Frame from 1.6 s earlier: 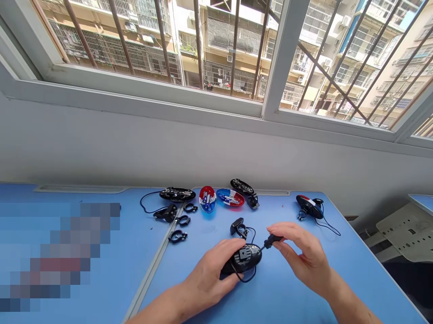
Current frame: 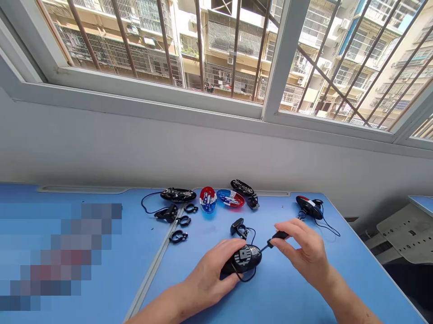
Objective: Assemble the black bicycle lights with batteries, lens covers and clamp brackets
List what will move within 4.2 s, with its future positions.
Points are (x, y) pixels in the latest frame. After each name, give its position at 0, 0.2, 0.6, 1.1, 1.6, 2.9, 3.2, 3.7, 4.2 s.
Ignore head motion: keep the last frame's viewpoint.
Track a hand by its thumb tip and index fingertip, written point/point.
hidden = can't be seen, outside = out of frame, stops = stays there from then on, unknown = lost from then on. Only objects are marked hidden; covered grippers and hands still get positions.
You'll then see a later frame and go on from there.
black-handled screwdriver: (274, 239) (274, 239) (272, 240) (270, 242) (269, 244) (269, 245) (272, 243) (271, 246) (270, 247)
right hand: (277, 238)/(274, 226) (276, 242)/(272, 225) (279, 242)/(271, 224) (281, 246)/(268, 232) (278, 249)/(265, 233) (278, 251)/(265, 234) (274, 246)/(268, 234) (273, 250)/(270, 240) (280, 251)/(264, 238)

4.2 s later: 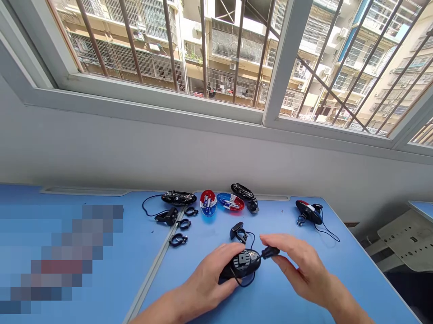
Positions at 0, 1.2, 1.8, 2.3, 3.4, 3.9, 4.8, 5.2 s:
right hand: (279, 256)/(263, 243) (270, 254)/(269, 250) (277, 259)/(262, 245) (268, 257)/(266, 245) (269, 257)/(265, 246) (266, 262)/(267, 253) (274, 256)/(264, 246) (269, 256)/(271, 252)

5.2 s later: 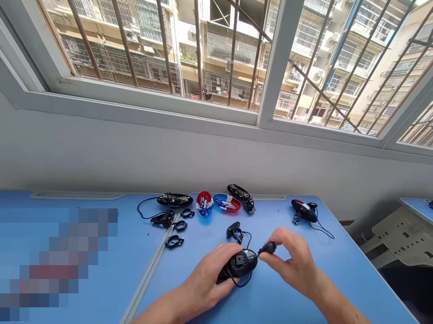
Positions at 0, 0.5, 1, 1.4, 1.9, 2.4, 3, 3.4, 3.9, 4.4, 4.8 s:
black bicycle light with wired switch: (240, 265) (240, 264) (240, 264) (240, 264) (240, 265) (240, 264) (235, 265) (232, 273) (234, 281) (237, 279) (234, 271)
black-handled screwdriver: (267, 248) (264, 254) (265, 251) (262, 247) (263, 249) (264, 246) (273, 238) (267, 240) (268, 241) (274, 245) (266, 254)
left hand: (230, 277)/(247, 254) (233, 277)/(247, 255) (231, 277)/(246, 255) (231, 277)/(247, 256) (232, 277)/(248, 257) (231, 278)/(247, 255) (229, 284)/(244, 250) (207, 316)/(243, 254) (222, 303)/(232, 274) (225, 296)/(246, 260) (225, 284)/(239, 262)
right hand: (263, 253)/(266, 249) (273, 258)/(258, 247) (262, 256)/(264, 252) (268, 251)/(256, 235) (262, 253)/(259, 249) (260, 249)/(262, 248) (274, 235)/(275, 229) (270, 239)/(268, 231) (270, 239)/(269, 232) (279, 245)/(278, 234) (270, 256)/(266, 246)

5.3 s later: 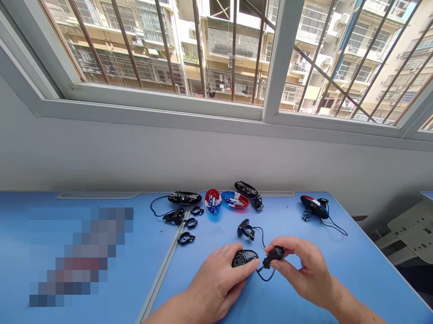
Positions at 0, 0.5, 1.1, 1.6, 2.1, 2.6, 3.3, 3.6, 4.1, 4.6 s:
black-handled screwdriver: (273, 257) (277, 246) (272, 248) (265, 249) (265, 249) (261, 250) (269, 246) (272, 247) (271, 244) (266, 250)
left hand: (237, 275)/(261, 262) (238, 274)/(256, 268) (240, 274)/(257, 269) (241, 274)/(257, 269) (240, 277)/(257, 272) (243, 282)/(256, 276) (239, 278)/(256, 272) (237, 276)/(256, 270) (237, 273)/(256, 270) (244, 273)/(258, 270)
right hand: (276, 258)/(272, 249) (281, 249)/(277, 241) (275, 251)/(270, 238) (278, 253)/(262, 239) (270, 250)/(264, 240) (268, 251)/(258, 240) (272, 247)/(267, 237) (279, 248)/(266, 236) (270, 250)/(265, 238) (270, 255)/(258, 236)

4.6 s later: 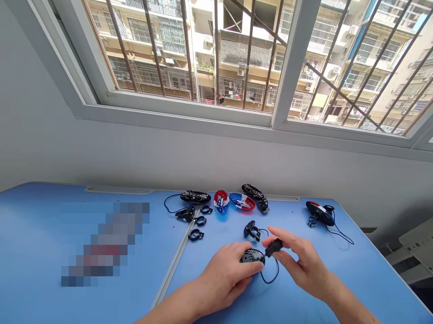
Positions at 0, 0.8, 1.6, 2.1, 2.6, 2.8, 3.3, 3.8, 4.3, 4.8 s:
black-handled screwdriver: (273, 248) (273, 246) (277, 257) (276, 251) (274, 243) (274, 244) (275, 245) (272, 250) (274, 249) (277, 244)
left hand: (250, 272)/(263, 270) (247, 271)/(263, 272) (243, 273)/(262, 269) (245, 271)/(264, 269) (245, 268)/(263, 268) (242, 270)/(262, 266) (243, 272)/(262, 268) (244, 276)/(256, 252) (243, 276)/(255, 251) (239, 281)/(256, 260)
right hand: (277, 253)/(266, 233) (271, 251)/(268, 238) (278, 264)/(266, 253) (273, 255)/(267, 255) (271, 248)/(267, 235) (274, 250)/(268, 233) (283, 247)/(269, 238) (280, 251)/(267, 243) (280, 251)/(267, 242) (281, 244)/(276, 231)

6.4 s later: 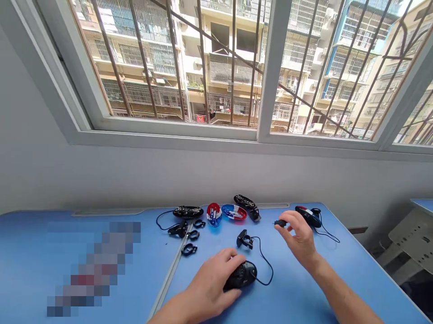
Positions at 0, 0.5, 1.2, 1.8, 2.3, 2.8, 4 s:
black bicycle light with wired switch: (242, 275) (242, 270) (233, 277) (236, 279) stops
black-handled screwdriver: (280, 223) (274, 246) stops
black ring clamp bracket: (189, 249) (189, 249) (189, 249) (189, 249) (189, 249) (189, 249) (207, 253)
left hand: (231, 293)/(247, 270) (241, 295)/(245, 257) (233, 305)/(235, 263) (235, 302)/(242, 265) unknown
right hand: (278, 224)/(278, 222) (278, 249)/(274, 248) (277, 253)/(274, 240) (218, 245)/(210, 244) (207, 247)/(197, 247) (199, 256)/(188, 256) (209, 253)/(204, 250)

